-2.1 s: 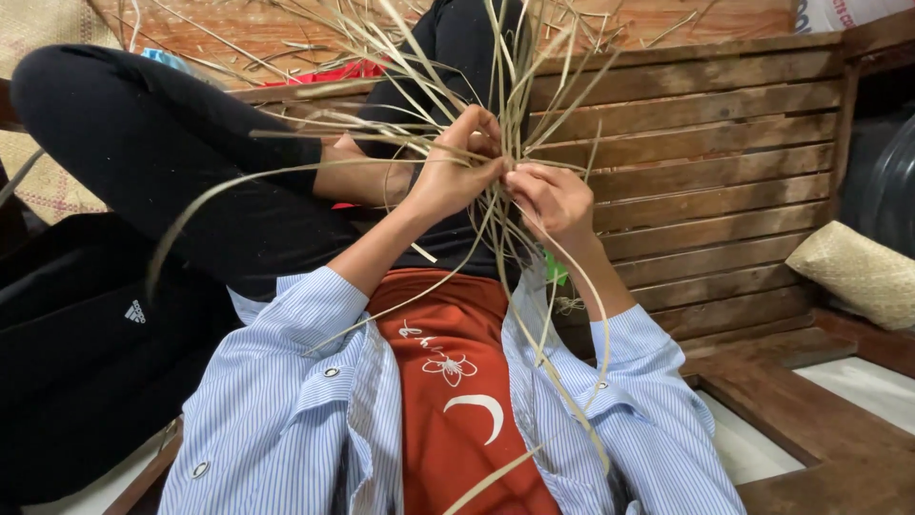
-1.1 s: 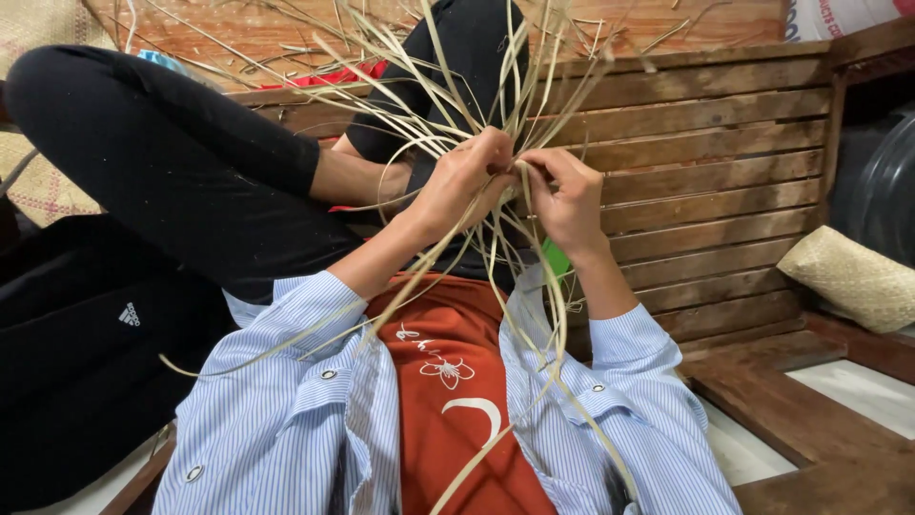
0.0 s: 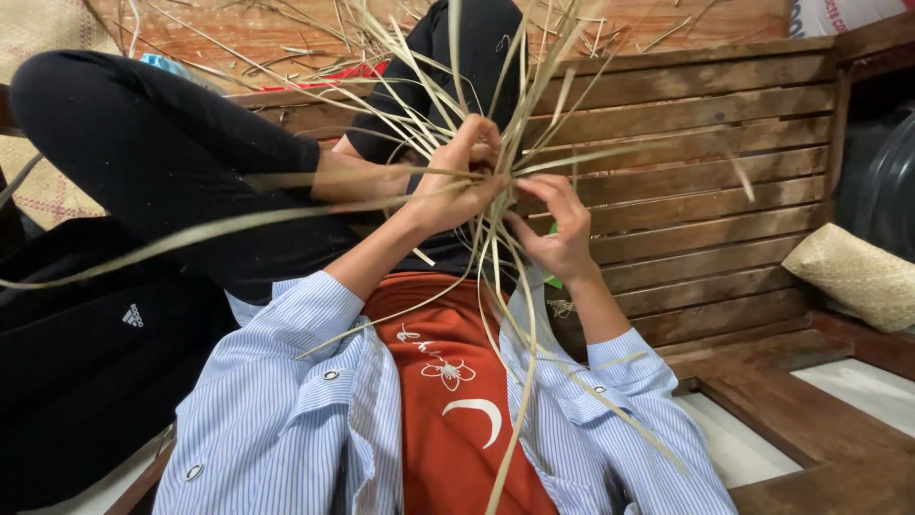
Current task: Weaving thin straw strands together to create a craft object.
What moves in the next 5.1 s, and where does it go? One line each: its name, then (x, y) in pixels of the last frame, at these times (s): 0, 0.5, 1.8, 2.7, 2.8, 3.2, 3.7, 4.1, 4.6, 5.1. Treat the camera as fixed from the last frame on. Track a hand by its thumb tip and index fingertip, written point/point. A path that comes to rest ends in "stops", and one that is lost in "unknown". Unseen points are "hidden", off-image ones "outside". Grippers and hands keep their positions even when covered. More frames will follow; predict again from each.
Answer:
partly woven straw craft with loose strands: (505, 186) (512, 183) (499, 180) (487, 173) (488, 174) (486, 177) (484, 182) (488, 185) (487, 187) (501, 181)
left hand: (506, 181)/(500, 147) (512, 197)/(514, 160) (509, 191)/(490, 178) (481, 170)/(479, 154) (481, 166)/(476, 150) (481, 171)/(469, 141) (482, 174)/(465, 143) (487, 179)/(470, 148) (487, 180)/(473, 150) (488, 200)/(490, 176)
right hand: (508, 206)/(516, 181) (533, 177)/(525, 183) (519, 196)/(539, 172) (490, 162)/(491, 156) (491, 162)/(492, 157) (481, 192)/(480, 185) (478, 208)/(491, 195) (475, 217)/(493, 183) (494, 192)/(489, 190) (497, 173)/(497, 176)

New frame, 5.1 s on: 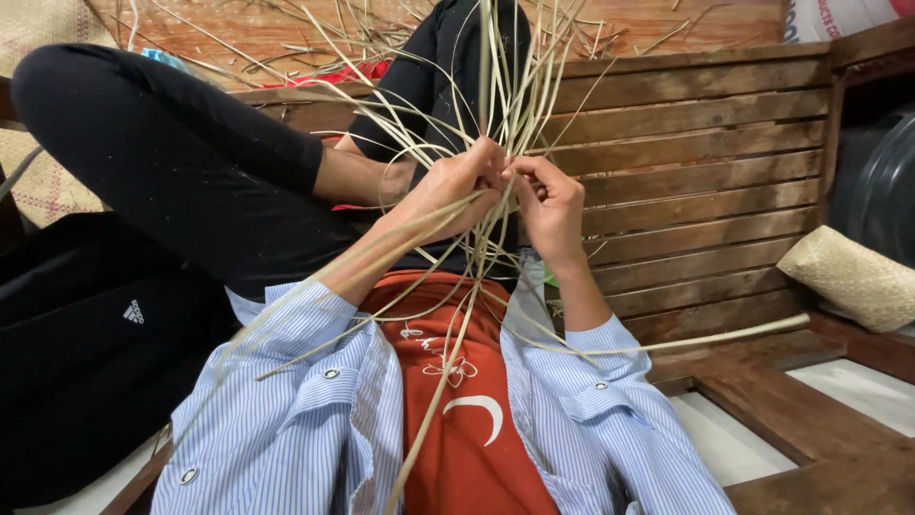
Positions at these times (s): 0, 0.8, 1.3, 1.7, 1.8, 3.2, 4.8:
partly woven straw craft with loose strands: (506, 180) (499, 185) (502, 191) (505, 192) (508, 186) (503, 184) (496, 164)
left hand: (493, 199)/(495, 176) (496, 180)/(481, 143) (493, 192)/(493, 155) (491, 202)/(503, 163) (493, 193)/(501, 159) (491, 186)/(495, 149) (208, 150)/(198, 162)
right hand: (502, 172)/(503, 176) (496, 222)/(536, 216) (503, 204)/(525, 208) (511, 179)/(529, 174) (510, 167)/(530, 159) (513, 184)/(530, 189) (474, 185)/(512, 139)

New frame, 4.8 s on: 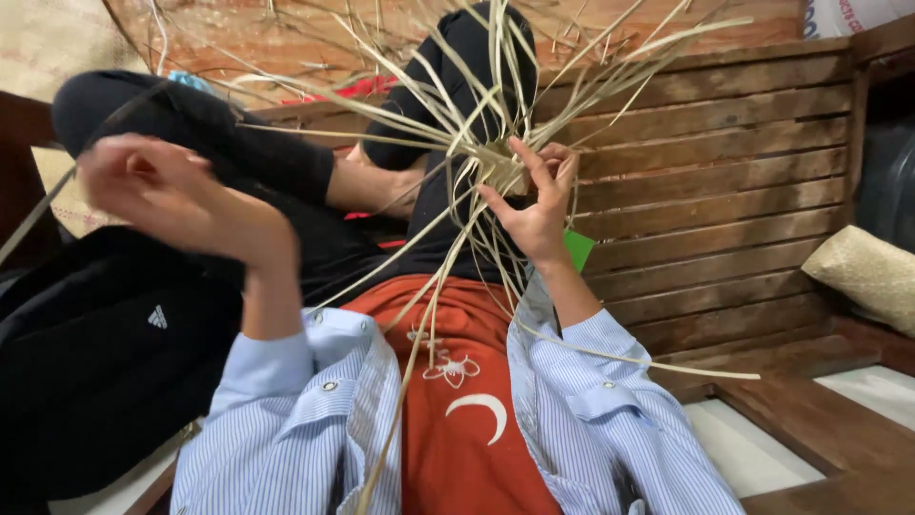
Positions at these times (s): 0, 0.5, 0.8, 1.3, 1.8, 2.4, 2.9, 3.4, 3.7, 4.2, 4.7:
left hand: (219, 161)/(210, 171) (455, 157)/(439, 108) (511, 185)/(500, 166) (503, 181)/(506, 166) (509, 172)/(493, 162) (500, 167)/(495, 154) (496, 166)/(503, 159) (494, 165)/(500, 165) (497, 173)/(500, 173) (496, 175)/(497, 179) (508, 190)/(509, 185)
right hand: (475, 189)/(511, 144) (476, 193)/(509, 147) (484, 192)/(520, 149) (523, 171)/(533, 164) (532, 156)/(534, 160) (512, 168)/(522, 168) (508, 165)/(513, 140) (493, 185)/(493, 187) (489, 189)/(492, 187) (493, 197)/(497, 186) (516, 166)/(520, 163)

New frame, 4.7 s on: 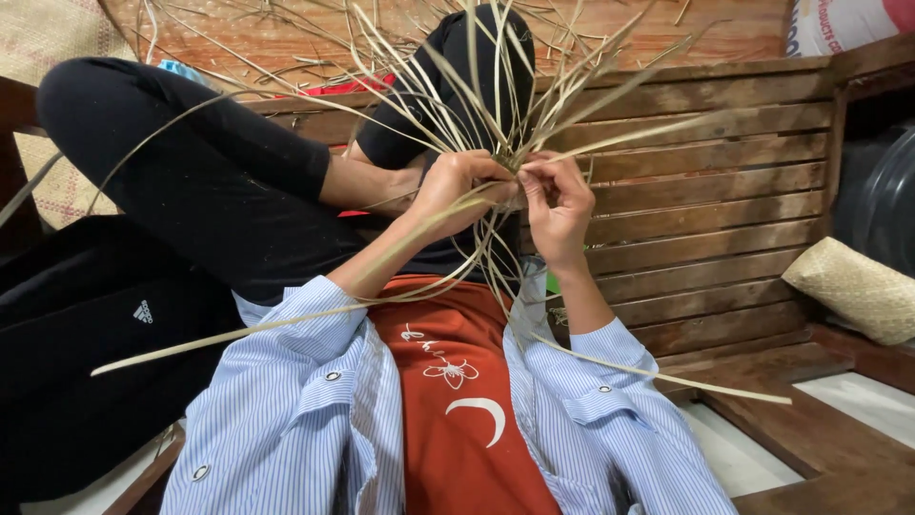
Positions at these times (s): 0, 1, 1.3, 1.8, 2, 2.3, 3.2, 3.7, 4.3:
right hand: (518, 170)/(521, 167) (485, 214)/(499, 200) (491, 208)/(505, 199) (514, 186)/(525, 177) (512, 193)/(554, 157) (500, 217)/(505, 216) (513, 193)/(522, 190) (502, 197)/(506, 191) (520, 197)/(510, 181)

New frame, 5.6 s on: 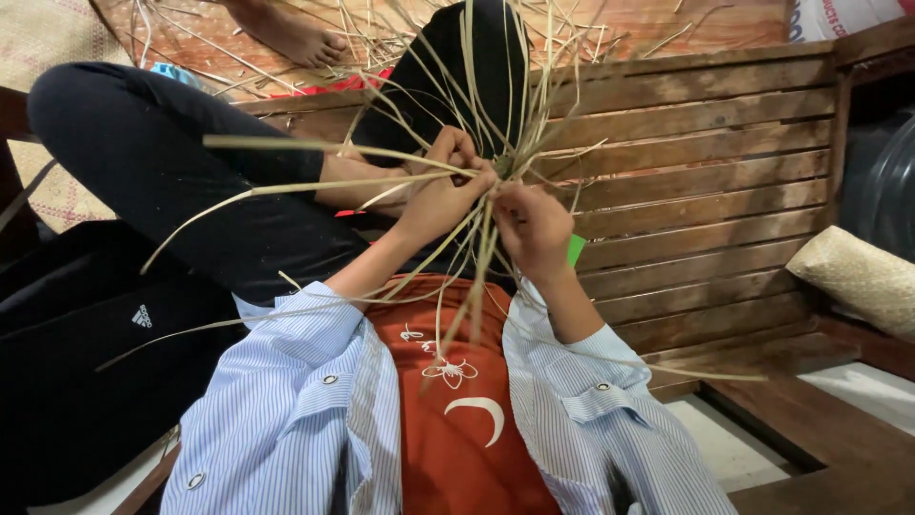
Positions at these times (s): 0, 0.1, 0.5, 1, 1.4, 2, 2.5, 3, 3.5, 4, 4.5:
left hand: (488, 175)/(474, 158) (487, 175)/(471, 159) (486, 179)/(471, 157) (498, 188)/(486, 165) (495, 192)/(485, 166) stops
right hand: (492, 200)/(500, 190) (489, 200)/(491, 196) (496, 205)/(505, 191) (508, 185)/(508, 185) (512, 183)/(549, 151) (485, 227)/(511, 205) (501, 200)/(496, 196) (504, 188)/(512, 182) (502, 184)/(511, 183) (481, 211)/(480, 210) (509, 183)/(508, 175)

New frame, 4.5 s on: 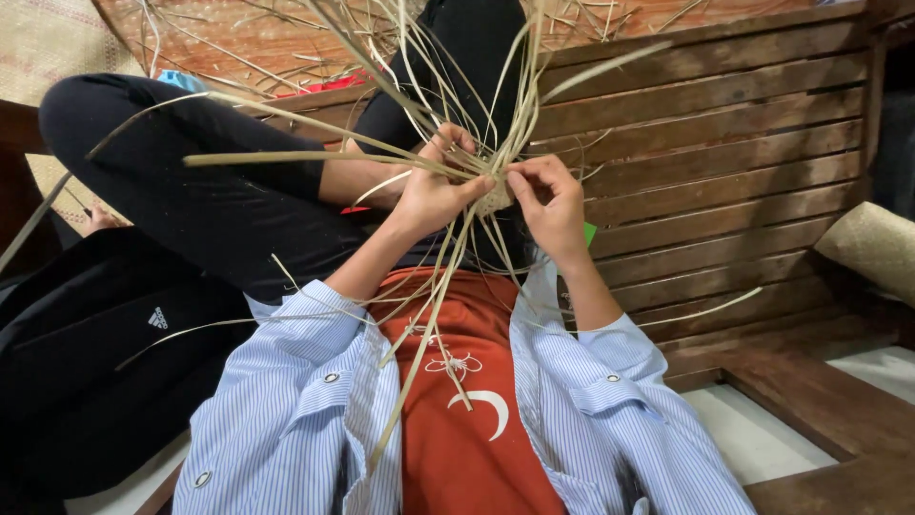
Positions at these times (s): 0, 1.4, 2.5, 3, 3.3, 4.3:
left hand: (491, 184)/(473, 154) (495, 181)/(475, 155) (498, 191)/(494, 171) (489, 184)/(494, 172) (486, 179)/(486, 171) (486, 175)/(471, 167)
right hand: (510, 175)/(508, 167) (499, 182)/(504, 178) (501, 177)/(494, 168) (524, 175)/(528, 150) (501, 174)/(498, 167) (470, 203)/(484, 178)

